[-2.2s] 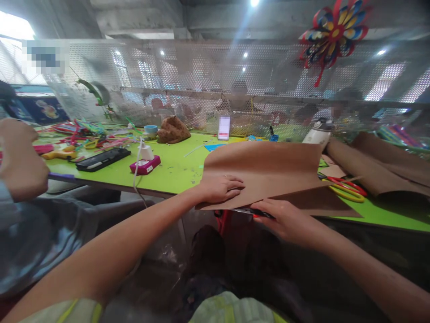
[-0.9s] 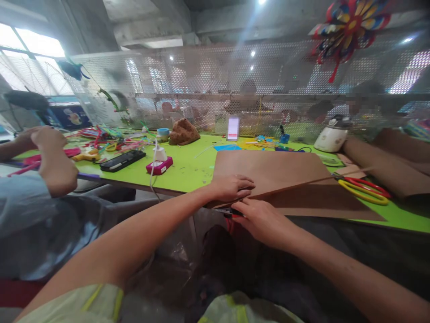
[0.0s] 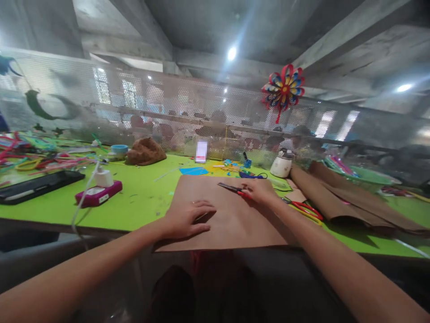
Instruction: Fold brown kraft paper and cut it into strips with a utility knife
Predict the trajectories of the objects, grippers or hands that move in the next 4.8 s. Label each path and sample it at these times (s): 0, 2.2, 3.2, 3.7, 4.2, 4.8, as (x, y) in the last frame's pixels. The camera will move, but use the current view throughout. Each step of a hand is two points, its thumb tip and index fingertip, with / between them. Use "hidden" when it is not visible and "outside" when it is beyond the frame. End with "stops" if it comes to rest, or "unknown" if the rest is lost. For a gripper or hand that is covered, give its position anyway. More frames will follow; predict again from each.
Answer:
red and black utility knife: (234, 189) (244, 189) (239, 195) (279, 178) (284, 190) (288, 192)
brown kraft paper sheet: hidden (242, 218) (227, 213) (229, 213) (234, 218) (228, 218)
brown kraft paper sheet: (227, 215) (355, 188) (356, 193) stops
left hand: (211, 229)/(218, 213) (200, 212)/(200, 203) (203, 237)/(221, 232) (195, 246)/(218, 231) (182, 252)/(212, 235) (146, 245)/(166, 226)
right hand: (242, 190)/(241, 188) (336, 168)/(333, 170) (253, 206)/(249, 194) (278, 182)/(279, 180) (285, 194)/(283, 192) (315, 259)/(297, 236)

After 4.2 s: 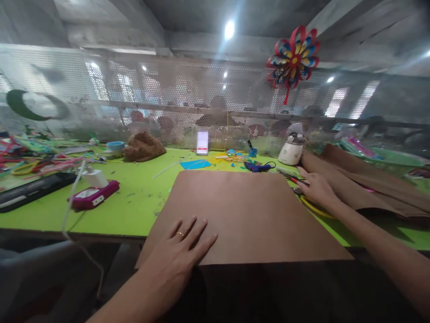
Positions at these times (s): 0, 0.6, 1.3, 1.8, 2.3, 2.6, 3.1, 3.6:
brown kraft paper sheet: (239, 215) (232, 216) (241, 217) (229, 215) (234, 211) (236, 204) stops
left hand: (183, 256)/(216, 236) (143, 250)/(163, 228) (152, 240)/(165, 217) (152, 239)/(160, 214) (151, 226)/(160, 227) (149, 223)/(159, 224) (165, 210)/(158, 220) (163, 205)/(153, 217)
right hand: (296, 184)/(293, 181) (334, 257)/(311, 231) (337, 257)/(321, 224) (338, 252)/(322, 217) (335, 242)/(321, 235) (328, 232)/(321, 233) (311, 210)/(311, 215) (310, 211)/(309, 213)

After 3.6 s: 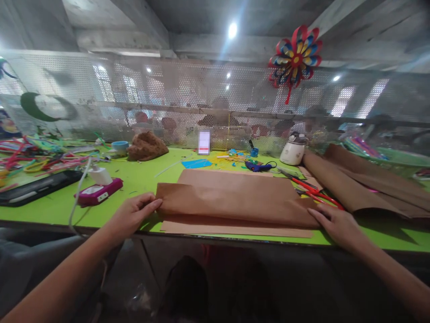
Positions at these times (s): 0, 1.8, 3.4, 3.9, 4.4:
brown kraft paper sheet: (235, 201) (225, 207) (241, 204) (243, 202) (234, 200)
right hand: (310, 210)/(309, 213) (306, 211)/(318, 221) unknown

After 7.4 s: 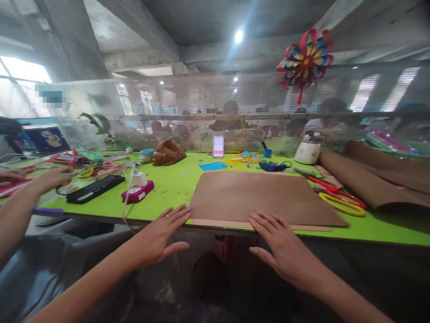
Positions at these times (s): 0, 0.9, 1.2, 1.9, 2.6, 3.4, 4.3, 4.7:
red and black utility knife: (314, 180) (314, 180) (314, 180) (321, 168) (372, 221) (390, 233) (391, 232) (397, 237)
brown kraft paper sheet: (259, 198) (251, 188) (244, 194) (241, 197) (242, 195) (249, 192) stops
left hand: (185, 246)/(193, 214) (227, 208)/(220, 213) (275, 201)/(274, 202) (295, 206)/(281, 198) (290, 201)/(289, 195) (307, 216)/(314, 212) (306, 210)/(311, 210) (305, 211)/(312, 210)
right hand: (251, 249)/(248, 222) (320, 225)/(316, 215) (323, 206)/(321, 210) (319, 170)/(317, 169) (383, 225)/(361, 217) (412, 241)/(381, 226) (405, 238)/(374, 225) (418, 247)/(386, 233)

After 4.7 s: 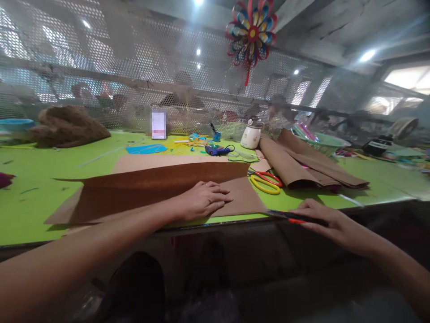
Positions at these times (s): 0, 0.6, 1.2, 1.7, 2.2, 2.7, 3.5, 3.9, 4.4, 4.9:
red and black utility knife: (294, 217) (288, 222) (269, 230) (240, 229) (261, 247) (245, 257) (223, 270) (210, 288) hidden hidden
brown kraft paper sheet: (165, 191) (165, 192) (164, 191) (167, 194) (166, 195) (166, 194) (166, 195) (168, 195) (171, 197) (174, 199)
left hand: (226, 206)/(236, 202) (226, 205)/(235, 202) (225, 206)/(234, 203) (225, 206)/(233, 203) (231, 214)/(240, 210) (231, 216)/(240, 212) stops
right hand: (304, 225)/(288, 215) (305, 228)/(288, 214) (291, 229)/(275, 216) (268, 223)/(258, 215) (286, 241)/(271, 225) (276, 241)/(263, 227) (270, 246)/(257, 228) (266, 250)/(251, 233) (241, 254)/(227, 238) (209, 265)/(198, 249)

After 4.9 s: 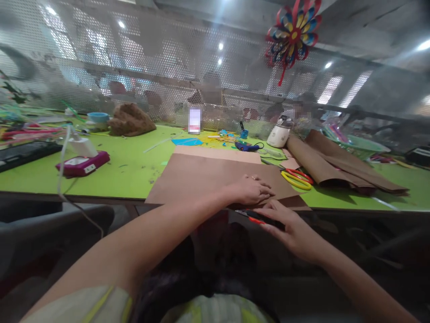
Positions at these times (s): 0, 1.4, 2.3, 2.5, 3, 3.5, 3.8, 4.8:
red and black utility knife: (254, 217) (238, 219) (207, 219) (205, 219) (206, 218) (223, 210) (217, 219) (197, 215)
brown kraft paper sheet: (218, 180) (234, 185) (230, 184) (231, 185) (231, 184) (236, 178) (236, 183) (230, 183)
left hand: (270, 197)/(274, 198) (200, 196)/(210, 193) (201, 196)/(211, 194) (201, 197)/(211, 194) (201, 198)/(211, 193) (209, 189)/(215, 182) (193, 195)/(202, 192) (188, 194)/(199, 189)
right hand: (261, 224)/(250, 214) (242, 223)/(232, 216) (215, 224)/(203, 217) (211, 223)/(202, 218) (214, 224)/(203, 217) (228, 213)/(219, 207) (224, 225)/(213, 217) (204, 220)/(195, 217)

